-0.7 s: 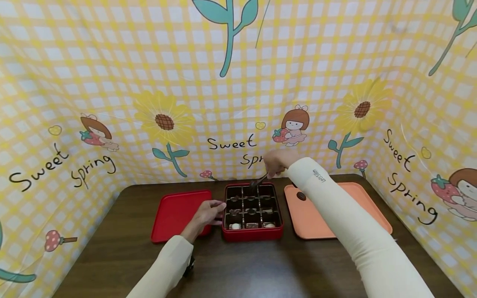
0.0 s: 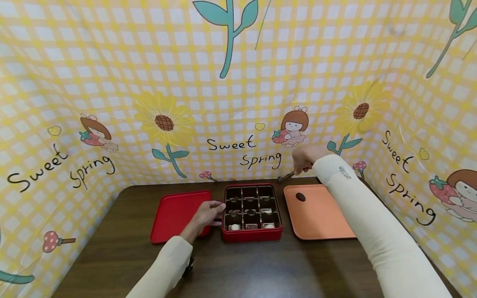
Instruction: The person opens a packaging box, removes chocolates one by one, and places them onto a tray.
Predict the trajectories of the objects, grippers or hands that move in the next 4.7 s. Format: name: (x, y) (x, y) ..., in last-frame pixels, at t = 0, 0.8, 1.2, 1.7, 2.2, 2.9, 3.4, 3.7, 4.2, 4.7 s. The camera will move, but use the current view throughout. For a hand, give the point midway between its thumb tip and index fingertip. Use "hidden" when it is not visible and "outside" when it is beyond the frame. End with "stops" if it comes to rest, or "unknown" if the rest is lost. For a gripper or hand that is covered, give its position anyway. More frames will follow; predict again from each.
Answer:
small brown tongs: (288, 175) (318, 187) (321, 191) (321, 192) (299, 176) (258, 178) (243, 186) (242, 187) (242, 190) (241, 192)
dark teardrop-shaped chocolate: (279, 180) (310, 190) (315, 194) stops
right hand: (290, 172) (318, 177) (321, 185) (322, 184) (302, 171) (263, 175) (246, 180) (243, 182) (239, 188) (238, 190)

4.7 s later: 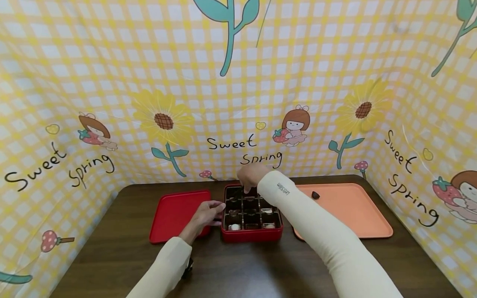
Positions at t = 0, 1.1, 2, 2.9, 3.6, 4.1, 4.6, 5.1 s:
small brown tongs: (241, 192) (242, 191) (248, 179) (291, 171) (324, 179) (331, 184) (338, 189) (337, 181)
brown rectangular chocolate: hidden hidden (241, 185) (285, 176) (318, 185) (325, 189) (334, 194) (333, 195)
right hand: (239, 190) (239, 188) (251, 174) (296, 166) (327, 174) unknown

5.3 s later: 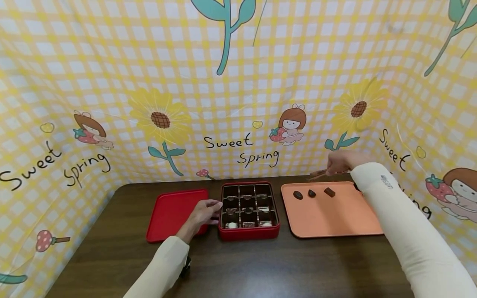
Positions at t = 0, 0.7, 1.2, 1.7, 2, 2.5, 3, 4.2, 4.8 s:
small brown tongs: (318, 174) (282, 180) (273, 192) (272, 198) (270, 200) (270, 202) (269, 201) (290, 181) (306, 195)
white rectangular chocolate: (263, 209) (263, 209) (263, 209) (263, 209) (263, 209) (261, 209) (262, 208) (281, 186) (299, 199)
right hand: (322, 172) (290, 178) (278, 189) (276, 193) (273, 194) (269, 199) (272, 196) (296, 176) (310, 189)

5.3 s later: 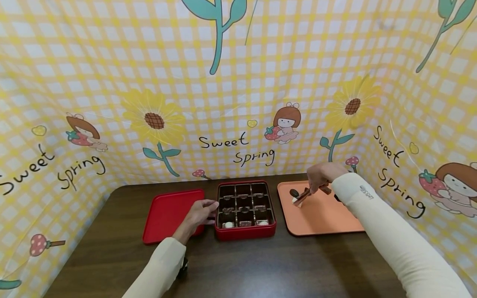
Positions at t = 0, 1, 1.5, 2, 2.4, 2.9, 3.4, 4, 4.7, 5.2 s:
small brown tongs: (303, 196) (271, 174) (255, 190) (251, 199) stops
right hand: (307, 192) (276, 171) (257, 184) (252, 193) (251, 196) (250, 196) (251, 196) (249, 198) (249, 197) (252, 191)

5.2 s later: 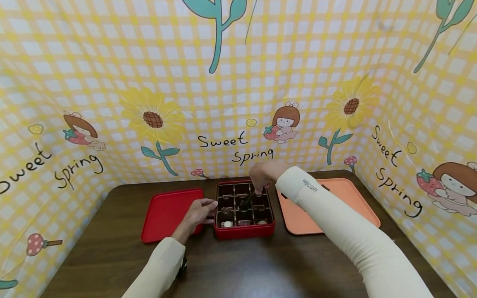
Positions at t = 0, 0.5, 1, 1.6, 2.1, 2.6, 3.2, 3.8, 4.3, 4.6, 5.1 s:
small brown tongs: (248, 199) (251, 188) (264, 180) (295, 180) (315, 189) (318, 193) (316, 192) (273, 179) (240, 190) (232, 197) (231, 200)
dark square chocolate: (243, 206) (244, 194) (257, 186) (288, 186) (309, 196) (312, 199) stops
right hand: (251, 190) (256, 179) (268, 172) (299, 173) (317, 180) (321, 186) (319, 185) (275, 175) (244, 184) (234, 190) (232, 195)

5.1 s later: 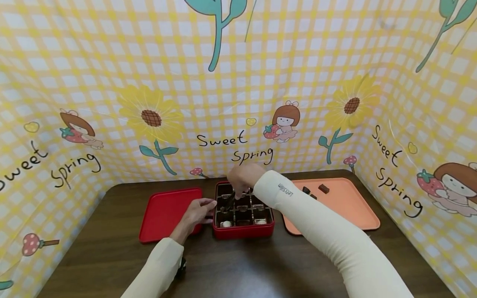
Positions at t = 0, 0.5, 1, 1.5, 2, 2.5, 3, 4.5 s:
small brown tongs: (230, 200) (230, 203) (230, 202) (231, 194) (250, 179) (281, 176) (308, 179) (329, 189)
brown ridged chocolate: hidden hidden hidden (225, 200) (243, 185) (277, 182) (303, 185) (328, 200)
right hand: (232, 195) (230, 198) (232, 197) (233, 187) (254, 172) (284, 168) (312, 172) (331, 182)

